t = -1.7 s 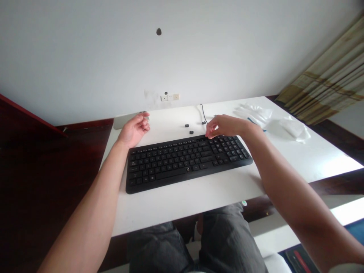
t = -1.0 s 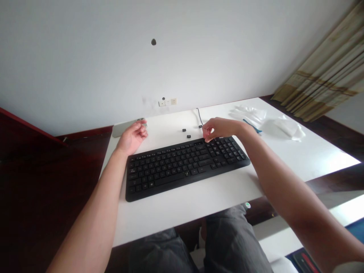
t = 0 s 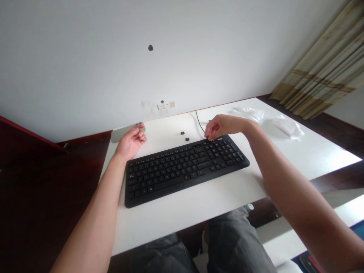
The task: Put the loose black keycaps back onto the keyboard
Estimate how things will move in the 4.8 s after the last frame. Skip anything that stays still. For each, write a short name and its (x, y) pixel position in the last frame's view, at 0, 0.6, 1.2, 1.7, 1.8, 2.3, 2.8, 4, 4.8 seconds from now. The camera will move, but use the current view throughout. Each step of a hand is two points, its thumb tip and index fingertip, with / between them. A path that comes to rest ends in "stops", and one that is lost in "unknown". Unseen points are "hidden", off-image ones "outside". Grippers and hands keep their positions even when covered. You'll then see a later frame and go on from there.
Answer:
small black keycap: (187, 139) (187, 139) (187, 139) (187, 139) (187, 139) (187, 139) (187, 139) (187, 139) (195, 141)
right hand: (209, 140)/(207, 138) (211, 144)/(209, 142) (211, 143)/(209, 143) (208, 147)/(210, 142) (209, 146)/(210, 142) (208, 143)/(210, 142) (204, 145)/(209, 142) (189, 134)/(187, 135) (197, 142)/(193, 140)

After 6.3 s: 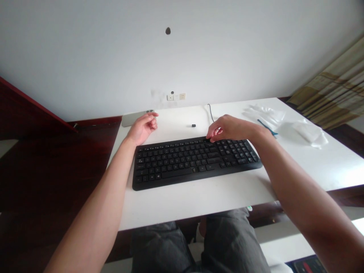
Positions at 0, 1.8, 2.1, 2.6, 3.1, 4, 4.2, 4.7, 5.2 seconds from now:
small black keycap: (193, 126) (193, 126) (193, 126) (193, 125) (204, 127) (205, 139) stops

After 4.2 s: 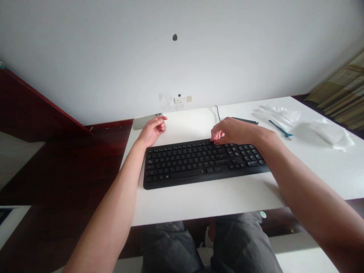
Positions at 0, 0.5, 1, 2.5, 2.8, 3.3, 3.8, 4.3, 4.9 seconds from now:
left hand: (163, 121)/(166, 120) (163, 121)/(166, 119) (163, 121)/(166, 119) (163, 121)/(166, 119) (163, 121)/(165, 119) (162, 120)/(164, 118) (159, 120)/(161, 119) (149, 135)/(150, 131) (187, 183)/(174, 158)
right hand: (217, 141)/(214, 143) (218, 141)/(214, 143) (217, 141)/(213, 142) (213, 143)/(216, 140) (212, 144)/(213, 141) (216, 141)/(215, 136) (220, 171)/(218, 148) (220, 170)/(221, 148) (246, 158)/(243, 152)

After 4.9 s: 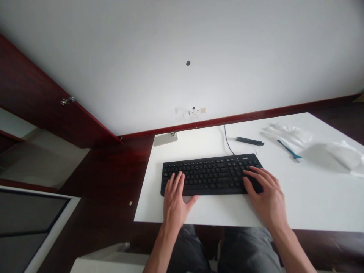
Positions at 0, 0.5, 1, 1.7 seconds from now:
black wired keyboard: (214, 175) (209, 171) stops
left hand: (194, 194)/(184, 173) (189, 185)/(179, 170) stops
right hand: (244, 178)/(244, 172) (254, 176)/(253, 171) (251, 173)/(252, 167) (251, 172)/(252, 167)

